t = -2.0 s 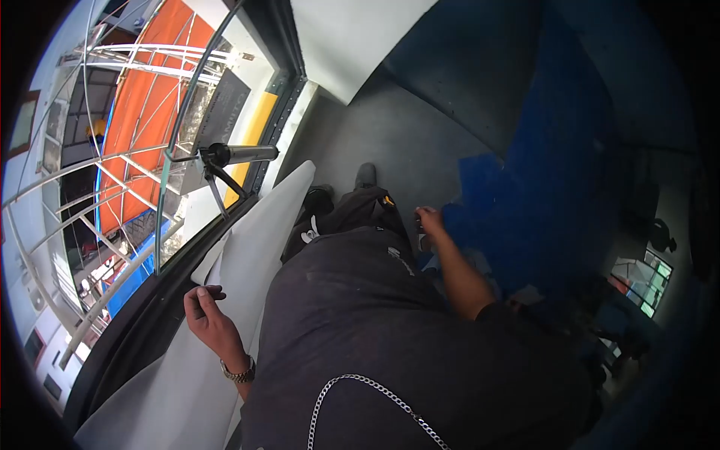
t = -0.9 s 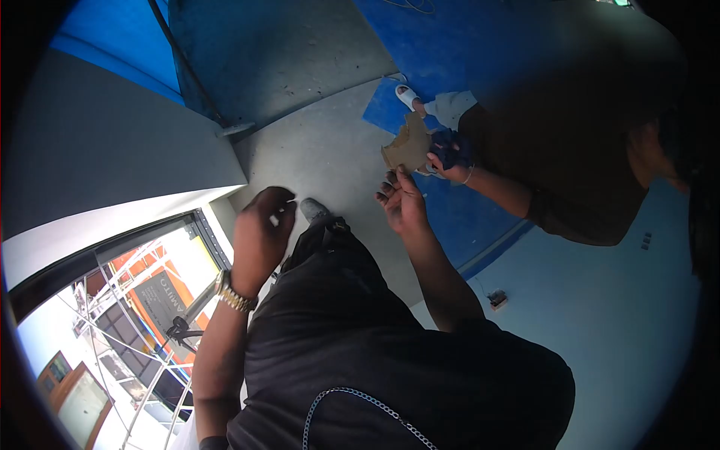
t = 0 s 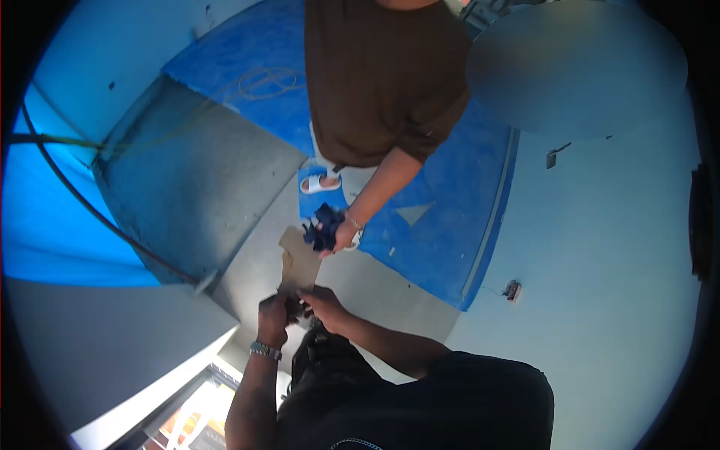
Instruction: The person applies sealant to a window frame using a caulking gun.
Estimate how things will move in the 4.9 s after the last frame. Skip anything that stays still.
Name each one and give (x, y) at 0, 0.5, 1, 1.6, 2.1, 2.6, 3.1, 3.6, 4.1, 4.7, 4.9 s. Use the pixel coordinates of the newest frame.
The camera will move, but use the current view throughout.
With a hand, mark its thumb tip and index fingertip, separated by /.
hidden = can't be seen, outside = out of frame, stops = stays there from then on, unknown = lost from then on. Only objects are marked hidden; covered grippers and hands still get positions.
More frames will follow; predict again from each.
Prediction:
small cardboard scrap: hidden (272, 288) (226, 352) (178, 408) (170, 429) (174, 430) (183, 429) (184, 432) (193, 440) outside outside
left hand: (290, 294)/(296, 302) (270, 290)/(275, 293) (234, 367)/(237, 364) (186, 416)/(177, 414) (177, 436)/(163, 431) (183, 442)/(175, 434) (191, 440)/(180, 433) (187, 439)/(183, 438) (197, 444)/(188, 447) outside outside
right hand: (299, 291)/(296, 296) (297, 284)/(293, 292) (224, 342)/(227, 343) (168, 395)/(178, 401) (166, 425)/(175, 429) (177, 431)/(171, 425) (184, 428)/(182, 422) (179, 428)/(182, 426) (191, 440)/(196, 437) outside outside

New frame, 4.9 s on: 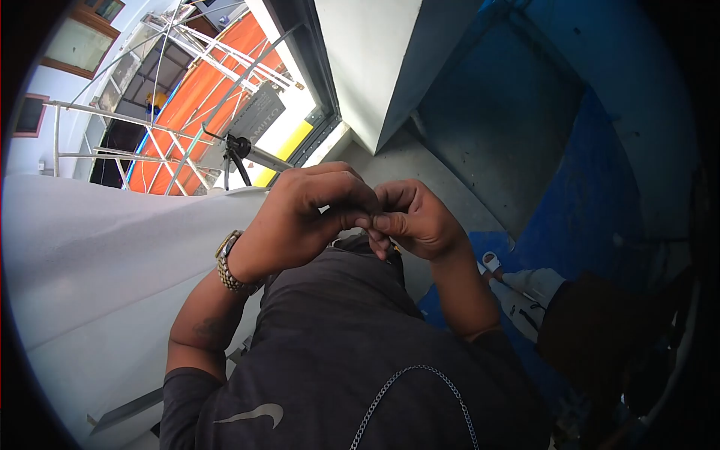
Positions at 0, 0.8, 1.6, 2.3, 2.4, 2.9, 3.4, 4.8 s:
small cardboard scrap: (371, 218) (164, 210) (173, 208) (171, 214) (171, 214) (168, 213) (169, 213) hidden
left hand: (365, 217)/(362, 209) (165, 222)/(161, 223) (133, 293)/(124, 299) (133, 280)/(121, 281) stops
right hand: (376, 217)/(368, 220) (166, 203)/(168, 201) (173, 205)/(178, 210) (169, 211)/(174, 217) stops

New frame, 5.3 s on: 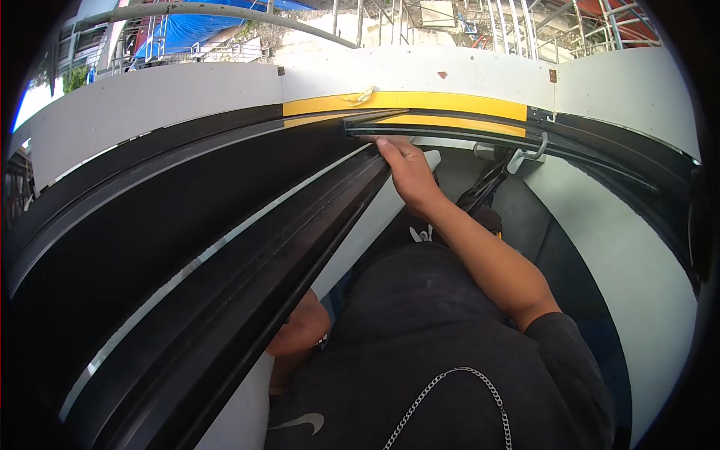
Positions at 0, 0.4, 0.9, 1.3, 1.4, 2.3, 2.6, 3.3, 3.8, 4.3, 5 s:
left hand: (262, 275)/(238, 304) (261, 272)/(237, 303) (264, 270)/(242, 310) (259, 274)/(244, 307) (260, 274)/(246, 306) (274, 267)/(242, 301) (271, 263)/(242, 297) (271, 284)/(240, 295) (265, 268)/(249, 310) (278, 270)/(259, 299) (291, 262)/(275, 271)
right hand: (379, 140)/(365, 139) (383, 138)/(362, 139) (392, 150)/(365, 139) (388, 146)/(364, 138) (381, 145)/(363, 140) (385, 143)/(362, 136) (388, 152)/(379, 145) (417, 143)/(413, 123) (409, 140)/(408, 123) (418, 151)/(412, 125) (438, 146)/(425, 123)

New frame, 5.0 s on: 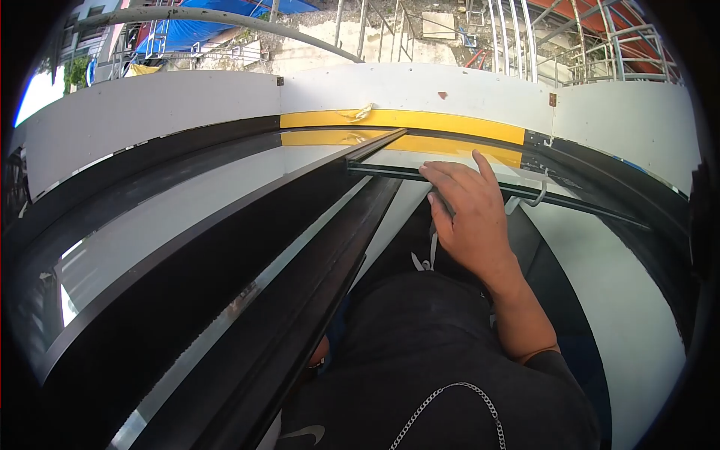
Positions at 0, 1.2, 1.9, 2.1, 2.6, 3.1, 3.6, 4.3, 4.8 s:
silver caulking gun: (512, 202) (512, 202) (516, 204) (533, 230) (547, 304) (527, 345) (522, 370) (657, 95) (627, 75)
white foam sheet: (388, 225) (388, 225) (388, 225) (388, 225) (388, 225) (330, 312) (232, 311) hidden hidden
left hand: (294, 299)/(281, 312) (347, 264)/(343, 254) (491, 221)/(479, 197) (493, 245)/(486, 234) (511, 354)/(539, 333) (480, 272)/(484, 247) (393, 295)/(378, 271) (306, 192)/(405, 92) (350, 122)/(401, 76)
right hand: (439, 197)/(429, 174) (517, 240)/(515, 231) (563, 281)/(557, 271) (565, 276)/(556, 270) (536, 257)/(520, 259) (535, 340)/(517, 335) (535, 371)/(509, 362) unknown

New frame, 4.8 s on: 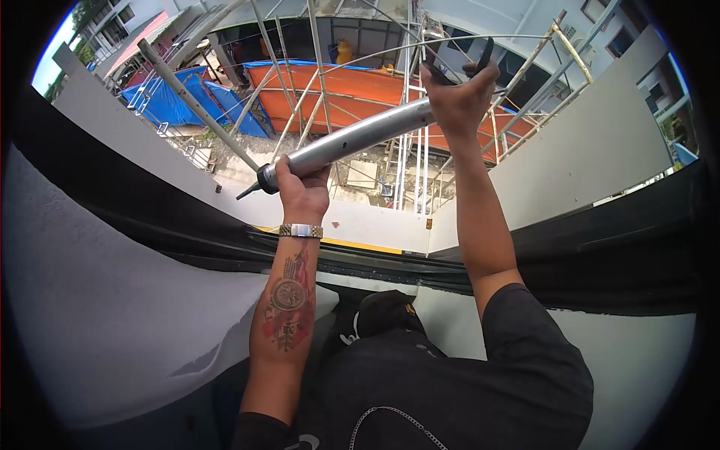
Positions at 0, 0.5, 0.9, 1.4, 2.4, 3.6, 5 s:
silver caulking gun: (366, 134) (382, 139) (391, 143) (395, 136) (376, 202) (358, 223) (350, 218)
left hand: (281, 158)/(300, 152) (310, 149)/(330, 151) (357, 170)/(349, 171) (343, 149)/(331, 137) (337, 211)/(341, 218) (331, 230)/(335, 236) (336, 231)/(335, 225)
right hand: (424, 70)/(482, 55) (467, 88)/(492, 93) (449, 88)/(477, 87) (406, 94)/(432, 75) (395, 169)/(416, 157) (367, 200)/(381, 182) (359, 189)/(371, 174)

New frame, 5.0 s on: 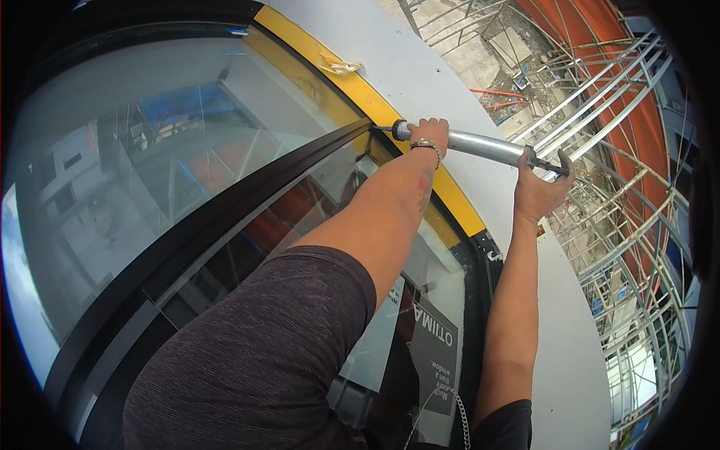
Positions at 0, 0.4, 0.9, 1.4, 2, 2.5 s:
right hand: (525, 150)/(563, 153) (526, 148)/(563, 152) (528, 149)/(562, 152) (529, 148)/(562, 151) (532, 147)/(562, 151) (541, 147)/(568, 150)

